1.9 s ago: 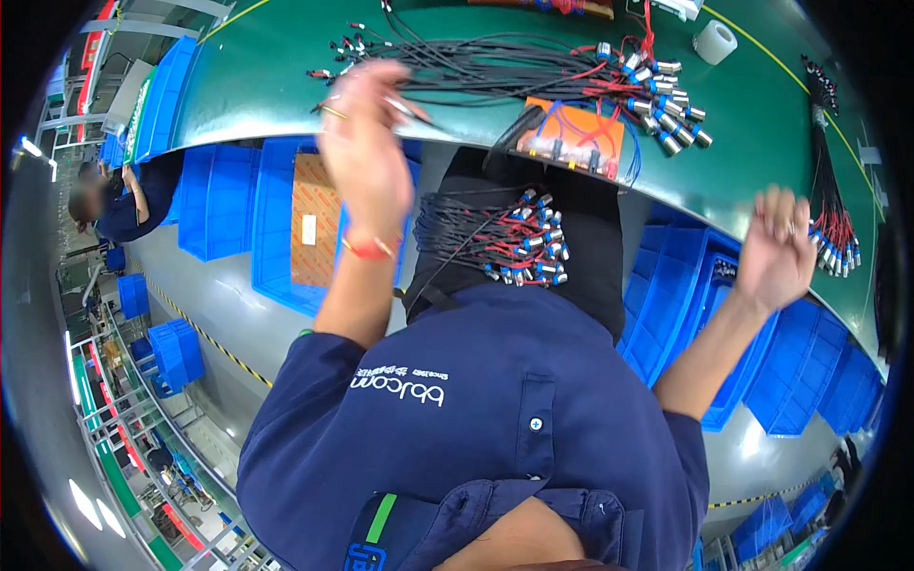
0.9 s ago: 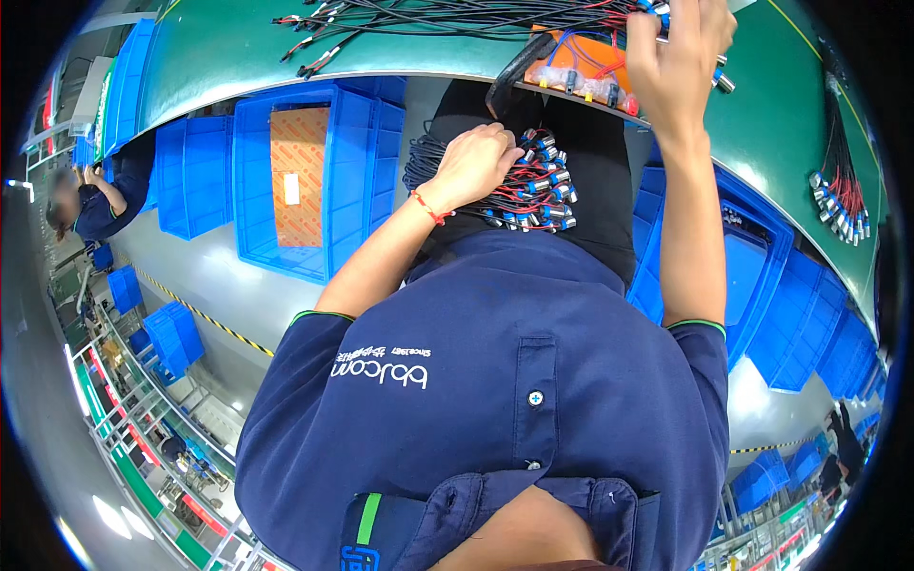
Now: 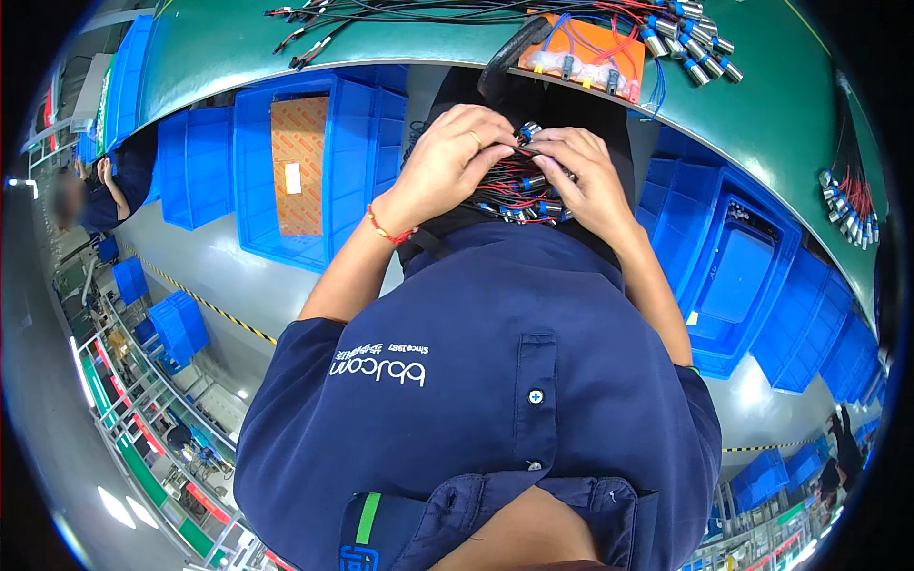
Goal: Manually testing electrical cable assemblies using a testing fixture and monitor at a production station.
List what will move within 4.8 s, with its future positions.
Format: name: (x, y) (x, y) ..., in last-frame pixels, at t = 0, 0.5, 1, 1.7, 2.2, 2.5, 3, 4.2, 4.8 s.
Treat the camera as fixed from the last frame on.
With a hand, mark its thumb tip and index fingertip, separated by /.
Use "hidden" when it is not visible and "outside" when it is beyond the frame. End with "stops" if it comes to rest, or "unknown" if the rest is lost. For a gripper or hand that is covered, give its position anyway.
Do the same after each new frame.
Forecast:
black cable with metal connector: (446, 151) (534, 155) (645, 157) (634, 199) (625, 228) (634, 244) (666, 199) hidden hidden
black cable with metal connector: hidden hidden hidden hidden hidden hidden hidden (438, 140) (635, 131)
left hand: (508, 145)/(514, 138) (500, 165)/(518, 152) (465, 121)/(485, 99) (622, 116)/(629, 126) (620, 92)/(640, 125) (633, 102)/(645, 132) (496, 71)/(531, 89) (516, 142)/(512, 137) (493, 111)/(507, 99)
right hand: (541, 163)/(536, 148) (695, 190)/(687, 174) (831, 262)/(819, 257) (774, 221)/(763, 217) (771, 219)/(765, 224) (775, 221)/(770, 225) (832, 244)/(827, 234) outside (839, 275)/(838, 258)

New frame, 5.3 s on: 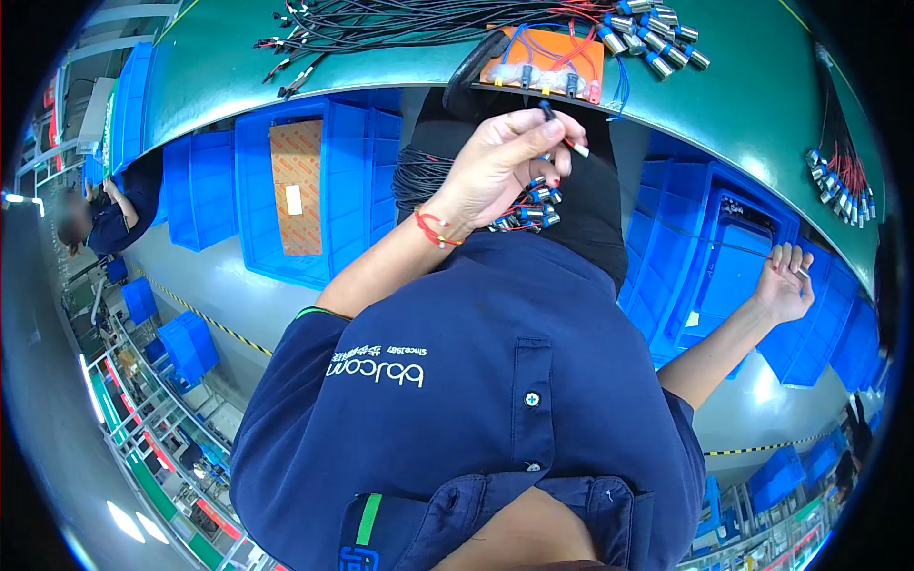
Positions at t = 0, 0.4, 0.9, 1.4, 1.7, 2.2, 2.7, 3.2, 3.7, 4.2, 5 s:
black cable with metal connector: (654, 217) (613, 206) (606, 196) (621, 193) (618, 227) (607, 180) (427, 21) (439, 31) hidden hidden hidden
black cable with metal connector: hidden hidden hidden hidden hidden hidden hidden hidden (413, 172) (456, 172) (661, 193)
left hand: (554, 125)/(579, 132) (594, 126)/(607, 129) (593, 127)/(600, 127) (596, 118)/(603, 124) (596, 96)/(620, 129) (443, 83)/(489, 103) (232, 86)/(249, 67) (475, 168)/(475, 157) (508, 172)/(512, 159) (562, 194)/(576, 185) (563, 130)/(586, 109)
right hand: (809, 274)/(803, 267) (770, 227)/(761, 226) (756, 204)/(742, 194) (762, 212)/(754, 212) (787, 233)/(779, 233) (816, 217)/(814, 208) outside outside (522, 174)/(521, 153) (572, 219)/(572, 179) (802, 286)/(797, 276)

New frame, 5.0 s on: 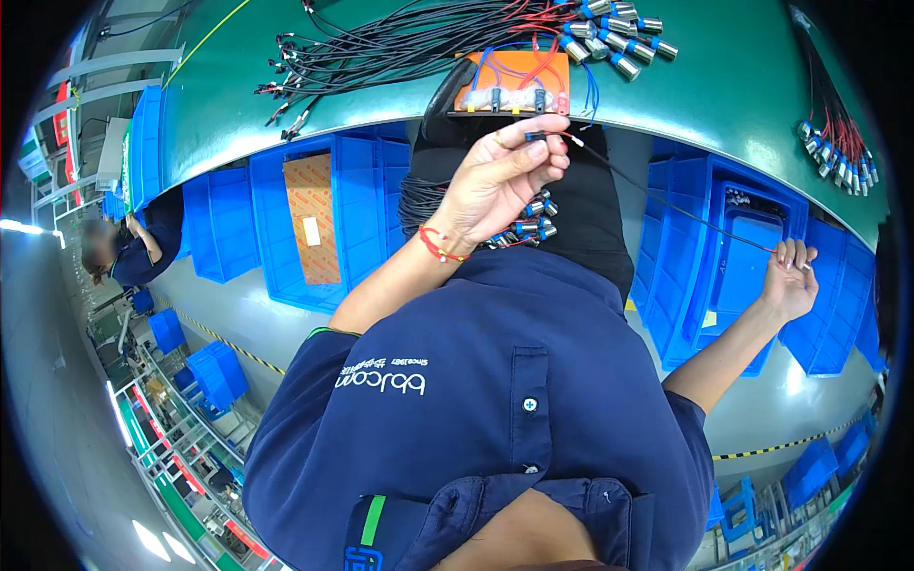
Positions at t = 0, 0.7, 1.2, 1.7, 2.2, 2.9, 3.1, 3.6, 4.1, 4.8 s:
black cable with metal connector: (653, 194) (609, 202) (629, 263) (614, 284) (383, 63) (400, 44) (406, 45) hidden hidden hidden
black cable with metal connector: hidden hidden hidden hidden hidden hidden hidden hidden (521, 176) (592, 158)
left hand: (537, 146)/(559, 122) (561, 124)/(573, 134) (562, 108)/(594, 134) (563, 159)/(578, 189) (209, 116)/(228, 93) (466, 195)/(471, 185) (483, 179)/(481, 162) (472, 168)/(466, 158) (458, 191)/(473, 179) (459, 183)/(473, 168)
right hand: (813, 270)/(807, 260) (772, 211)/(764, 212) (779, 210)/(773, 215) (793, 210)/(790, 208) outside outside outside (554, 88)/(532, 63) (715, 190)/(699, 174) (800, 234)/(793, 228)

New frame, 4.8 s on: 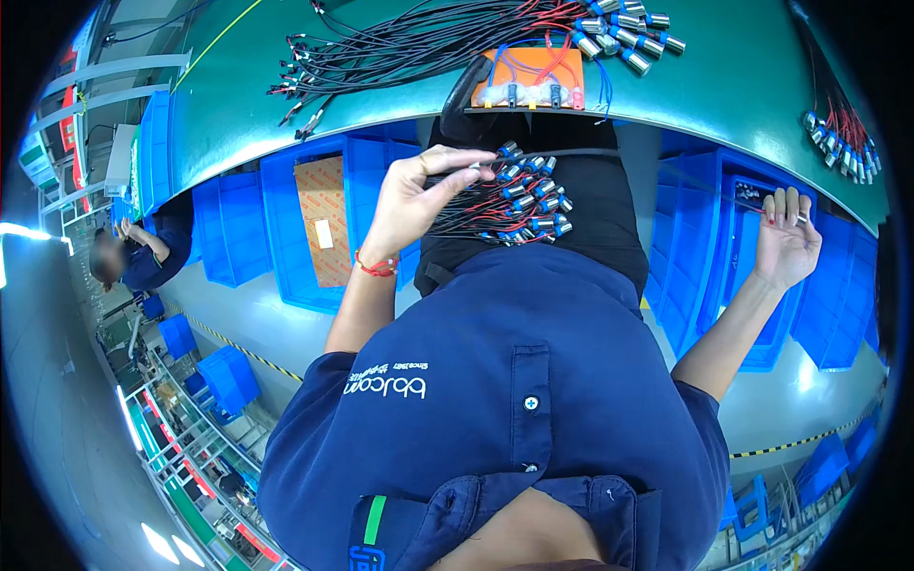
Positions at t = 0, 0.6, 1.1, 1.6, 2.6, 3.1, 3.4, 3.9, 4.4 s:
black cable with metal connector: (607, 153) (585, 147) (615, 235) (629, 227) (632, 228) (573, 136) (404, 55) (414, 44) hidden
left hand: (477, 180)/(490, 164) (448, 160)/(462, 144) (552, 137)/(576, 144) (586, 134)/(595, 143) (576, 107)/(601, 133) (347, 109)/(387, 107) (228, 110)/(250, 93) (273, 104)/(271, 95) (503, 195)/(502, 172)
right hand: (810, 224)/(803, 218) (792, 211)/(786, 207) (804, 239)/(798, 234) (796, 228)/(790, 223) (800, 216)/(796, 218) (818, 168)/(815, 160) outside outside outside

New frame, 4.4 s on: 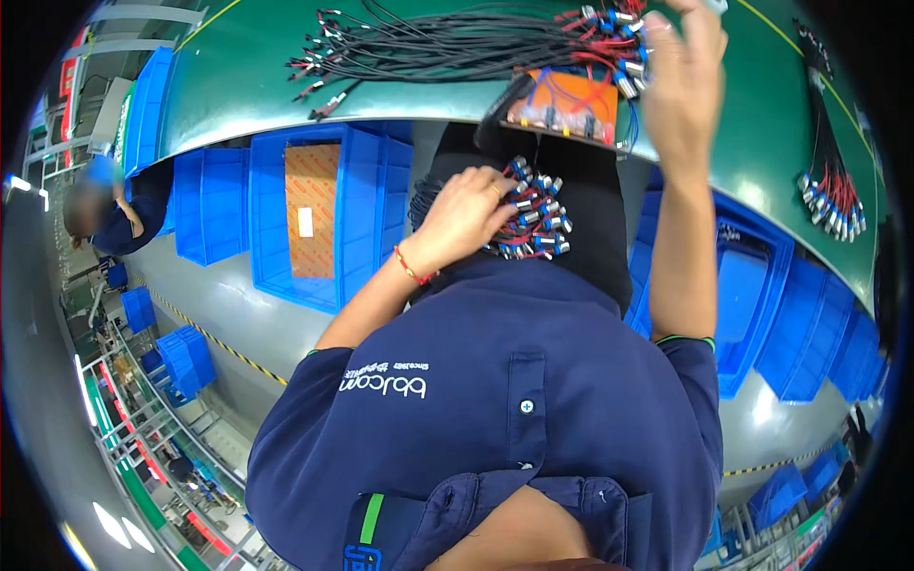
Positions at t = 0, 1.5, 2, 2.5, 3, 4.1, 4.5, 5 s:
black cable with metal connector: hidden hidden hidden hidden (435, 206) (644, 232) (615, 235) (624, 253)
right hand: (639, 30)/outside (656, 352)/(630, 349) unknown

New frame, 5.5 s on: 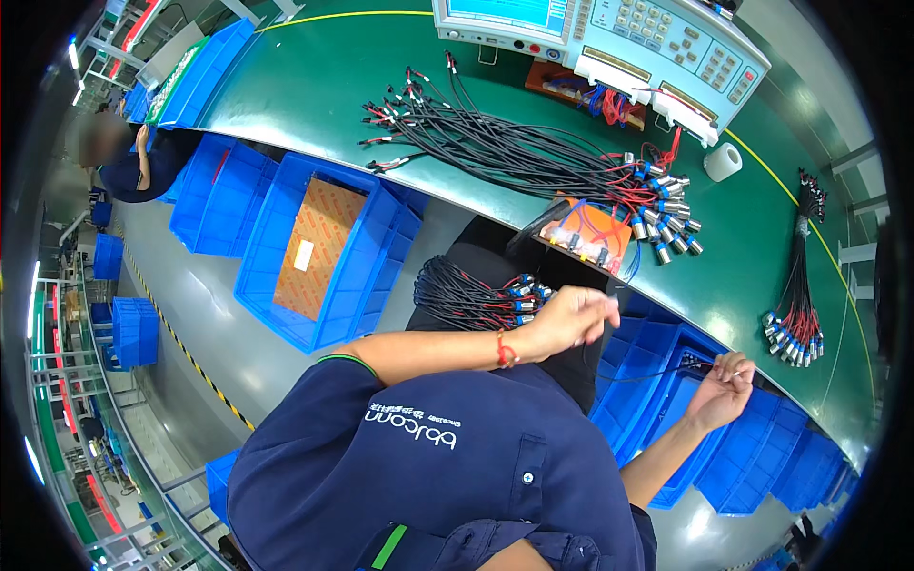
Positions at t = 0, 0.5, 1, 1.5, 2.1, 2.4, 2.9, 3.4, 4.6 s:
black cable with metal connector: (614, 378) (540, 189) (518, 161) hidden hidden hidden hidden hidden hidden
black cable with metal connector: hidden hidden hidden (458, 281) (635, 318) (640, 342) (604, 347) (603, 362) (525, 174)
left hand: (614, 301)/(615, 326) (334, 92)/(363, 85) (493, 274)/(495, 274) (524, 299)/(522, 292) (527, 281)/(539, 274) (575, 275)/(590, 272) (604, 286)/(612, 293) (609, 272)/(613, 296) (345, 96)/(369, 92)
right hand: (741, 374)/(737, 378) (742, 242)/(738, 239) (673, 170)/(662, 165) (575, 270)/(573, 244) (776, 400)/(775, 394) (760, 413)/(755, 408) (724, 377)/(719, 377) (719, 360)/(715, 365) (717, 215)/(710, 213)

